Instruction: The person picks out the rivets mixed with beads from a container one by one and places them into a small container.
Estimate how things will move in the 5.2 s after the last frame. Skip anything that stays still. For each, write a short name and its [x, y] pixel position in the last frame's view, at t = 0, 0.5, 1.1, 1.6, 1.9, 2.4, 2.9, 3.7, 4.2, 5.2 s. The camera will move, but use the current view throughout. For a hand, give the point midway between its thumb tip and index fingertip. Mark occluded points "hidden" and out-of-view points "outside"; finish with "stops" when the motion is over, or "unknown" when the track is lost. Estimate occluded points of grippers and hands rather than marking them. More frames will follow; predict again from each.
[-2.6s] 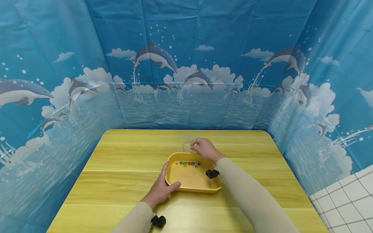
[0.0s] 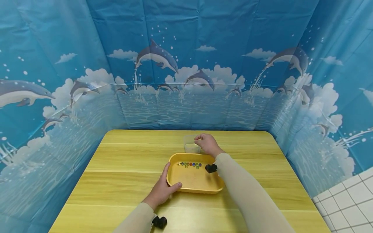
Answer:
right hand: [200, 141] [200, 140] [193, 145] [185, 157] [184, 162] [185, 164] [185, 166] [187, 168] stops

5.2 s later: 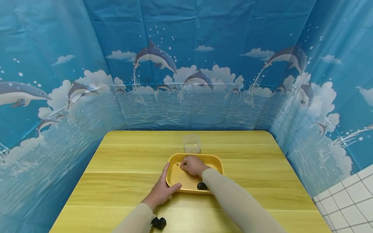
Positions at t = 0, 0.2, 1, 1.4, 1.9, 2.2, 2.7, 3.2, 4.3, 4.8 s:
small metal rivet: [181, 166] [181, 166] [181, 166] [181, 166] [181, 166] [181, 166] [181, 165] [182, 164] [185, 155] [187, 149]
right hand: [187, 169] [187, 169] [187, 168] [187, 168] [187, 168] [188, 168] [187, 167] [188, 165] [191, 156] [194, 149]

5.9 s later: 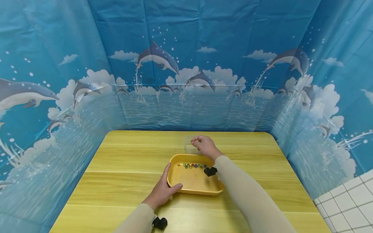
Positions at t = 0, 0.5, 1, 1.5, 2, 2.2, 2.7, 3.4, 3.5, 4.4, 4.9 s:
right hand: [197, 143] [199, 141] [199, 141] [199, 141] [195, 144] [190, 149] [185, 162] [184, 165] [184, 165] [185, 167] [185, 168]

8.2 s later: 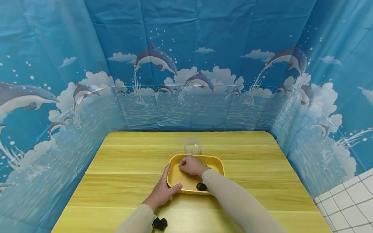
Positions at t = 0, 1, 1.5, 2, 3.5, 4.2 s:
small metal rivet: [180, 167] [180, 165] [181, 164] [181, 160] [187, 149] [190, 145]
right hand: [185, 169] [185, 167] [186, 165] [187, 162] [193, 149] [196, 146]

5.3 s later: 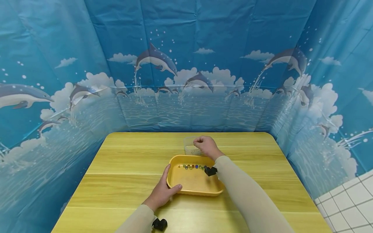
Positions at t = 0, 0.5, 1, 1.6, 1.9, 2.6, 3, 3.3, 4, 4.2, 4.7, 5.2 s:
right hand: [199, 143] [200, 143] [200, 143] [200, 143] [200, 143] [190, 148] [185, 157] [184, 162] [184, 166] stops

